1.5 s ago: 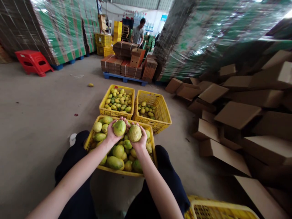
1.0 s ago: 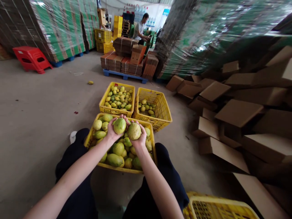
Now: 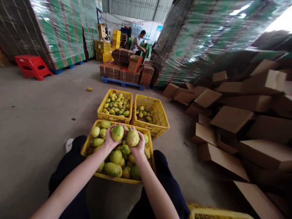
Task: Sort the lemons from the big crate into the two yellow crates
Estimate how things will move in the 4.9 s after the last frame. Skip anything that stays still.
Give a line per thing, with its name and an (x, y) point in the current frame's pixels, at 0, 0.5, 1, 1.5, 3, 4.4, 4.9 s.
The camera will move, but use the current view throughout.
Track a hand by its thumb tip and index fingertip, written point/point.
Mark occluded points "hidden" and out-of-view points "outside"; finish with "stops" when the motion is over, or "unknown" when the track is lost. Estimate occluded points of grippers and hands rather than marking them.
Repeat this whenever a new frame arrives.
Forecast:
green oval lemon: (117, 133) (117, 134) (116, 128) (119, 154) hidden hidden hidden
pale green rough lemon: (132, 137) (134, 138) (136, 135) (164, 132) (147, 105) hidden hidden
large ridged lemon: hidden hidden hidden hidden hidden (113, 139) (145, 139)
left hand: (117, 126)/(119, 121) (115, 125)/(121, 119) (112, 122)/(118, 117) (117, 126)/(119, 128) unknown
right hand: (136, 131)/(135, 128) (139, 130)/(135, 128) (140, 129)/(136, 125) (170, 129)/(166, 123) (154, 107)/(152, 106) (119, 137)/(118, 137) (151, 135)/(145, 132)

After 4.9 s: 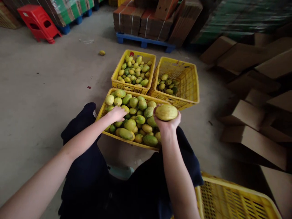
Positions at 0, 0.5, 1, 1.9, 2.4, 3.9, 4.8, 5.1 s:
large ridged lemon: (166, 112) (166, 110) (158, 107) (146, 106) (145, 112) (140, 108) (132, 117) (142, 113)
small yellow-green lemon: hidden hidden (126, 103) (133, 104) (130, 103) (126, 103) (120, 110) (125, 105)
left hand: (125, 118)/(125, 116) (122, 128)/(125, 124) (130, 102)/(130, 102) (134, 113)/(134, 100) (130, 100)/(132, 104) (125, 94)/(129, 95) (118, 99)/(121, 99) (124, 98)/(126, 100)
right hand: (175, 108)/(168, 104) (178, 108)/(171, 104) (166, 100)/(157, 100) (139, 109)/(149, 99) (148, 102)/(146, 104) (141, 107)/(145, 103) (131, 113)/(132, 110) (148, 106)/(142, 106)

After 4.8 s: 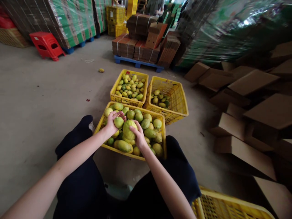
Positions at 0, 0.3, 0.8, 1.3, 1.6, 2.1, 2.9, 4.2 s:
large ridged lemon: (130, 129) (139, 125) (143, 122) (142, 121) (142, 121) (141, 120) (141, 120) (141, 122)
small yellow-green lemon: (119, 122) (124, 118) (122, 115) (126, 115) (130, 115) (129, 116) stops
left hand: (117, 112)/(120, 112) (122, 111)/(125, 112) (120, 110)/(126, 108) (125, 110)/(130, 114) (127, 109)/(131, 118) (129, 112)/(134, 114) (130, 126)/(127, 112) (129, 123)/(129, 112)
right hand: (130, 125)/(130, 123) (145, 118)/(139, 119) (149, 120)/(142, 118) (147, 115)/(138, 115) (148, 116)/(137, 117) (143, 116)/(140, 116) (133, 129)/(144, 112) (134, 129)/(143, 115)

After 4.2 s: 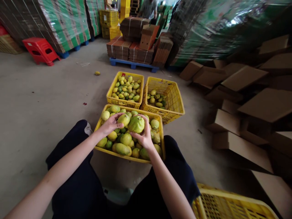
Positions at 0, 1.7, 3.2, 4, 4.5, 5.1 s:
large ridged lemon: (136, 124) (137, 126) (143, 119) (139, 121) (136, 123) (137, 128)
left hand: (125, 126)/(124, 115) (120, 114)/(122, 117) (123, 112)/(124, 113) (125, 126)/(129, 112) (122, 115)/(124, 110) (120, 113)/(126, 116)
right hand: (130, 132)/(138, 117) (141, 118)/(135, 121) (142, 119)/(145, 115) (132, 125)/(142, 114) (130, 130)/(140, 119) (143, 120)/(133, 122)

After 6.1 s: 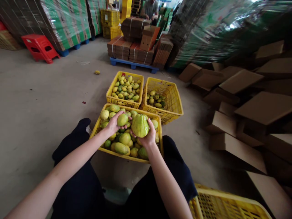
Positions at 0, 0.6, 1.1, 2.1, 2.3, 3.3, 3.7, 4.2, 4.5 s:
large ridged lemon: (140, 125) (139, 121) (141, 126) (150, 121) (143, 119) (152, 103) (156, 97) stops
small yellow-green lemon: (122, 120) (125, 115) (124, 118) hidden hidden hidden hidden hidden hidden
left hand: (124, 110)/(127, 112) (123, 111)/(129, 111) (124, 110)/(127, 109) (122, 93)/(121, 96) (110, 110)/(111, 111) (95, 135)/(98, 129) (98, 132)/(100, 127) (104, 132)/(106, 121) (106, 134)/(104, 127)
right hand: (147, 117)/(136, 118) (143, 117)/(139, 117) (149, 117)/(139, 115) (159, 118)/(154, 115) (150, 115)/(147, 115) unknown

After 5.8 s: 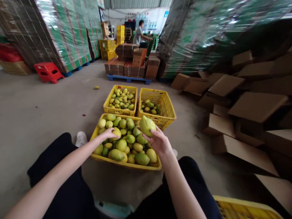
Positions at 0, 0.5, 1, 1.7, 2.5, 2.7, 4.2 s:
large green pointed lemon: (147, 126) (142, 123) (140, 127) (129, 132) (128, 135) (128, 135) (136, 130)
bright yellow lemon: (116, 133) (123, 124) (122, 127) (121, 131) (120, 133) (120, 133) (116, 126)
left hand: (119, 138)/(118, 133) (127, 123)/(126, 119) (124, 116)/(125, 120) (120, 121)/(124, 129) (122, 125)/(125, 131) (123, 128)/(124, 131) (113, 116)/(116, 119)
right hand: (149, 132)/(150, 124) (140, 123)/(145, 118) (146, 118)/(139, 122) (135, 126)/(128, 128) (133, 131)/(126, 129) (131, 132)/(126, 129) (137, 121)/(136, 123)

